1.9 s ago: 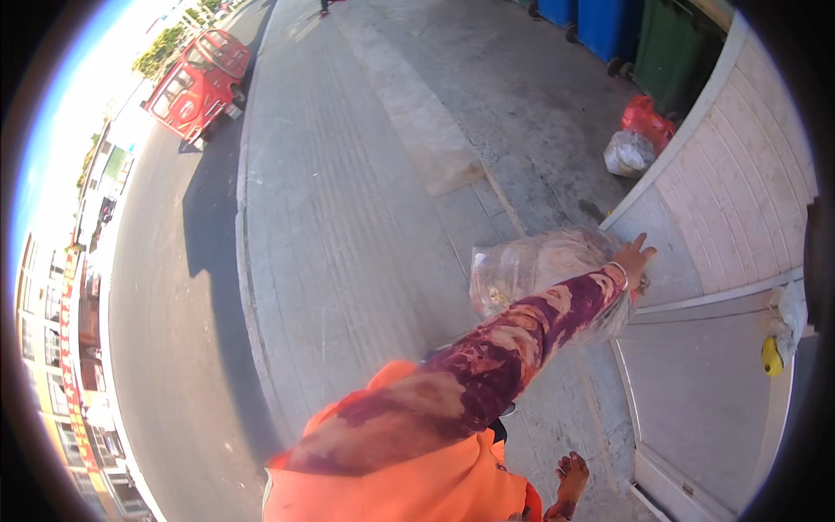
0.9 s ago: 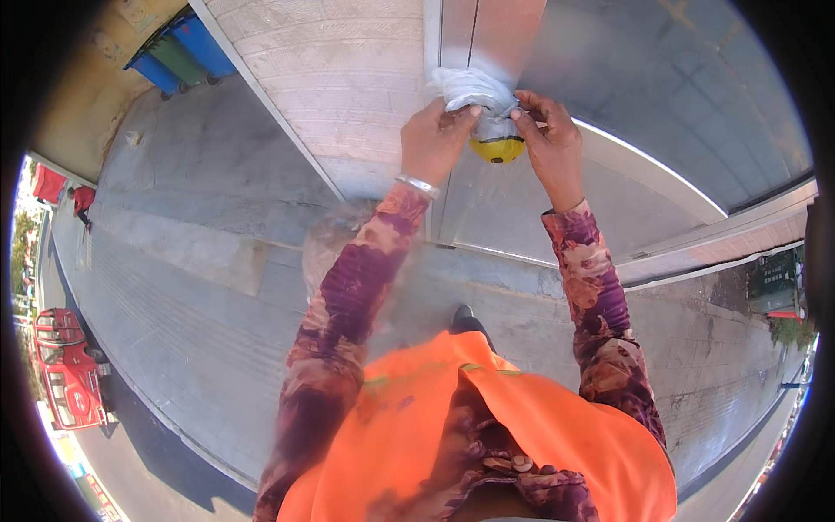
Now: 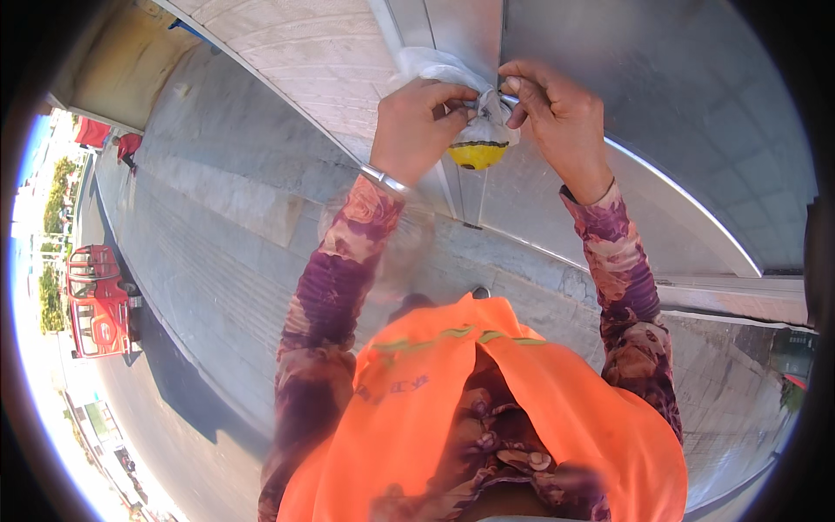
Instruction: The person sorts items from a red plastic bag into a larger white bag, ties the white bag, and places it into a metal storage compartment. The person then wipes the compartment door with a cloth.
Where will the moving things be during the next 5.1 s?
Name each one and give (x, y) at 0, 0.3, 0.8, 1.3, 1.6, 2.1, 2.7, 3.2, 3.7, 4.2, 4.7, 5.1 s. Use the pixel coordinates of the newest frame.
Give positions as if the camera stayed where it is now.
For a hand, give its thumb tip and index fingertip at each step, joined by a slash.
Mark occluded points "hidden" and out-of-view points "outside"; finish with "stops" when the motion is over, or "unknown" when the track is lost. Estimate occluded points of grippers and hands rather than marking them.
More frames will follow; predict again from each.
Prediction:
white plastic bag with yellow smiley: (472, 120) (479, 124) (476, 126) (475, 140) (482, 134) (469, 139) (486, 131) (483, 125) (493, 129) (480, 118) (521, 129) (504, 122)
left hand: (465, 113)/(469, 96) (469, 106)/(469, 95) (469, 63)/(469, 59) (469, 85)/(466, 75) (462, 118)/(464, 106) (475, 112)/(470, 104) (477, 124)/(475, 109) (478, 181)/(463, 172) (503, 91)/(508, 69) (485, 153)/(479, 134) (448, 131)/(438, 113) (485, 166)/(491, 159)
right hand: (510, 84)/(503, 76) (505, 104)/(501, 89) (514, 116)/(514, 107) (491, 98)/(495, 92) (472, 75)/(471, 69) (506, 111)/(505, 104) (501, 204)/(499, 211) (518, 126)/(529, 120) (526, 140)/(530, 144) (528, 124)/(537, 113) (557, 162)/(551, 161) (534, 174)/(548, 159)

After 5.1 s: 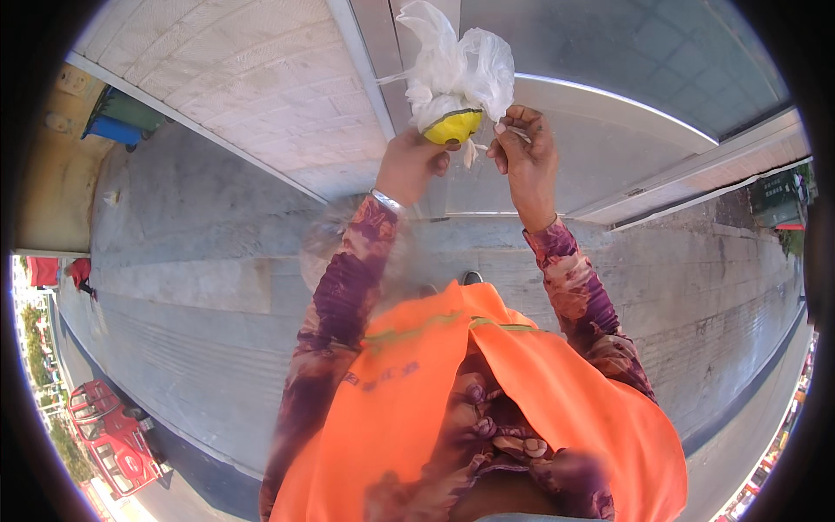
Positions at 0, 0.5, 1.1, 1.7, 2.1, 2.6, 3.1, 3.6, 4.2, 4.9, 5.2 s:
white plastic bag with yellow smiley: (457, 85) (473, 55) (438, 80) (410, 90) (417, 77) (414, 154) (465, 193) (439, 183) (475, 178) (504, 177) (472, 191)
metal door with frosted glass: (600, 91) (600, 91) (600, 91) (600, 91) (600, 91) (600, 91) (600, 91) (600, 91) (600, 91) (622, 97) (607, 97)
left hand: (447, 141)/(448, 134) (499, 118)/(497, 97) (462, 234)/(477, 199) (352, 126)/(353, 106) (392, 100)/(390, 86) (397, 217)/(412, 200) (437, 159)/(421, 109) (402, 165)/(393, 131) (396, 130)/(392, 109) (369, 119)/(365, 101) (389, 128)/(369, 101)
right hand: (499, 127)/(506, 110) (560, 93)/(549, 90) (485, 114)/(488, 103) (401, 223)/(400, 221) (474, 165)/(470, 166) (458, 154)/(458, 134) (471, 141)/(471, 144) (442, 139)/(472, 145) (450, 126)/(430, 128) (412, 87)/(415, 97) (448, 119)/(454, 127)

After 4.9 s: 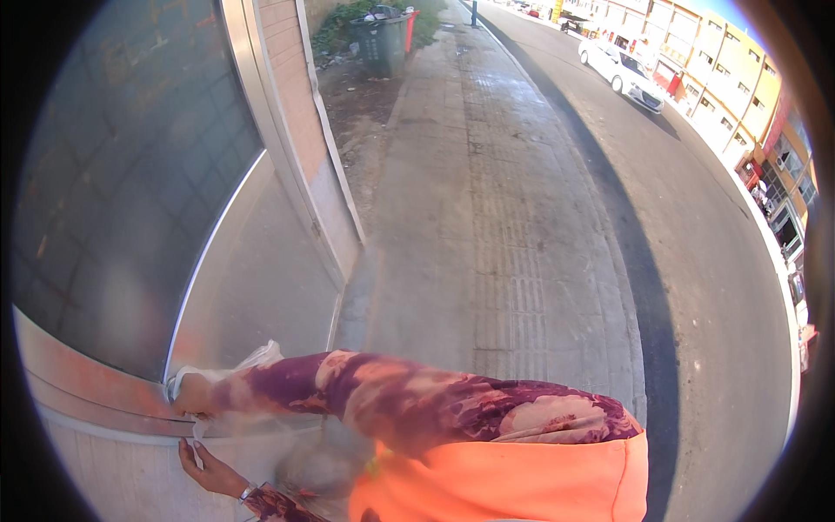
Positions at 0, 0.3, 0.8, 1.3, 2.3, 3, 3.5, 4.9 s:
large translucent filled trash bag: (320, 472) (320, 472) (320, 472) (320, 472) (337, 482) (359, 493) (376, 507) hidden
white plastic bag with yellow smiley: (248, 372) (529, 260) stops
metal door with frosted glass: (209, 248) (204, 265) (293, 190) (348, 198) (302, 115) stops
left hand: (193, 449)/(181, 444) (197, 441)/(178, 443) (383, 405)/(319, 385) (447, 391)/(409, 370) (290, 482)/(269, 487) (312, 488)/(313, 502) outside unknown
right hand: (174, 413)/(182, 413) (195, 402)/(203, 399) (408, 349)/(400, 359) (496, 307)/(487, 307) (560, 262)/(556, 250) (449, 459)/(459, 470) (440, 460)/(439, 497) unknown

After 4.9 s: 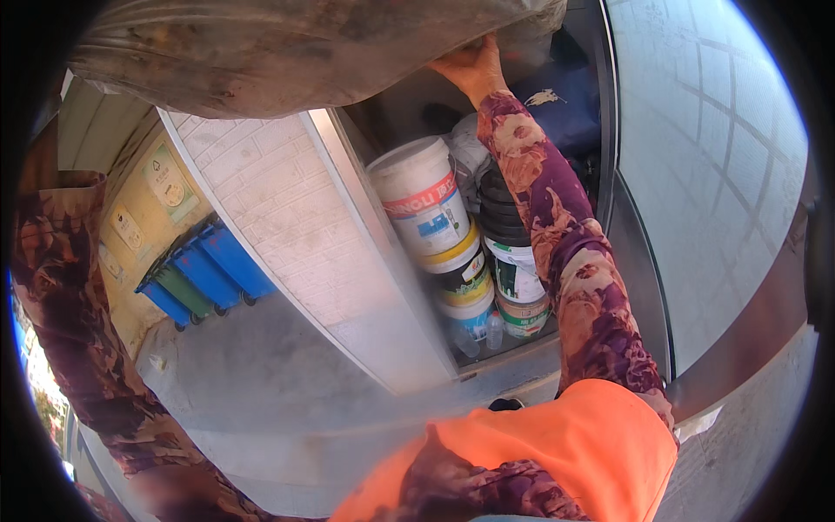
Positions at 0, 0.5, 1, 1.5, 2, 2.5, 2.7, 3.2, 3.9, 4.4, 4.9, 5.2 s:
large translucent filled trash bag: (313, 46) (421, 61) (415, 110) (412, 117) (413, 131) (402, 186) (405, 141) (420, 124) (421, 147) (425, 140) (428, 122) (417, 129)
right hand: (487, 20)/(441, 17) (496, 67)/(477, 62) (489, 110)/(487, 112) (490, 109)/(490, 122) (504, 99)/(509, 102) (540, 113)/(538, 116) (527, 109)/(527, 111) (512, 69)/(523, 69) (511, 78)/(512, 84) (535, 99)/(536, 96) (532, 98)/(526, 85) (533, 89)/(533, 86)

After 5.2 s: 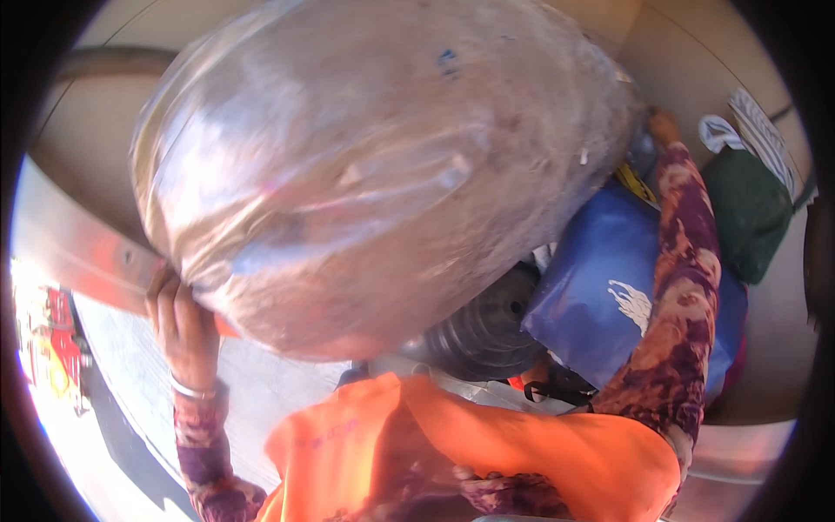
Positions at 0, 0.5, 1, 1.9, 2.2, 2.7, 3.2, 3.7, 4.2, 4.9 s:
large translucent filled trash bag: (378, 170) (394, 127) (383, 161) (385, 173) (326, 187) hidden hidden hidden hidden hidden
metal door with frosted glass: (703, 519) (703, 519) (703, 519) (703, 519) (703, 519) (703, 519) (703, 519) (703, 519) (703, 519) (469, 518)
clear plastic cup-like container: (384, 338) (384, 338) (384, 338) (384, 338) (384, 338) (384, 338) (384, 338) (384, 338) (379, 338) (292, 409)
left hand: (188, 297)/(180, 277) (221, 184)/(218, 165) (193, 216)/(198, 187) (185, 246)/(175, 189) (240, 321)/(237, 312) (313, 374)/(345, 401) (297, 396)/(315, 410) (336, 391)/(337, 390) (372, 331)/(375, 321) (288, 405)/(290, 398)
right hand: (638, 116)/(641, 109) (661, 148)/(658, 139) (636, 147)/(638, 141) (647, 111)/(652, 110) (672, 97)/(674, 98) (349, 413)/(369, 406) (362, 463)/(351, 449) (348, 457)/(345, 456) outside (333, 507)/(345, 504)

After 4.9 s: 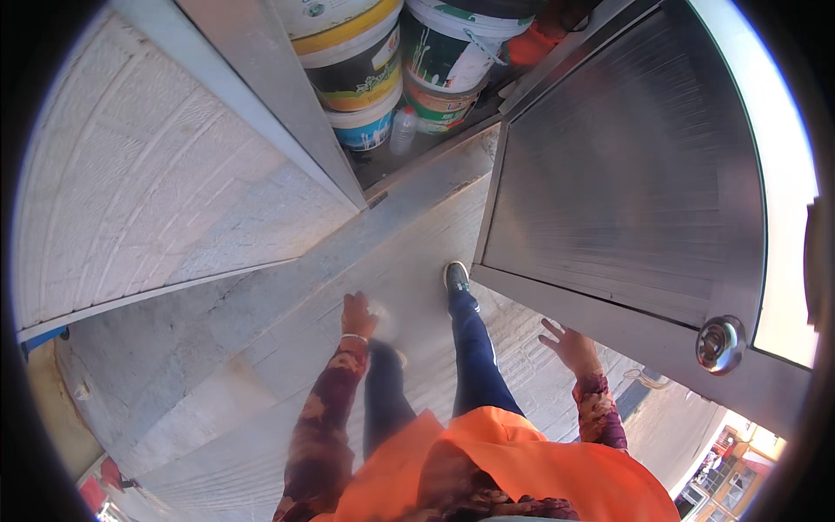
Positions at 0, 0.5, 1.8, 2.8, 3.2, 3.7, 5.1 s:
white plastic bag with yellow smiley: hidden (572, 238) (415, 135) stops
metal door with frosted glass: (646, 196) (577, 58) outside (461, 91) stops
clear plastic cup-like container: (376, 317) (267, 381) (288, 425) (283, 324) (278, 278) (277, 277) (242, 410)
small door key: hidden (646, 224) hidden hidden hidden hidden outside
left hand: (370, 314)/(363, 304) (267, 401)/(252, 397) (279, 443)/(272, 447) (283, 333)/(270, 334) (282, 279)/(271, 275) (281, 282)/(262, 272) (365, 19)/outside
right hand: (556, 336)/(556, 319) (659, 343)/(649, 338) outside (478, 282)/(472, 270) (505, 299)/(503, 294) (490, 313)/(487, 309) (400, 1)/(411, 12)

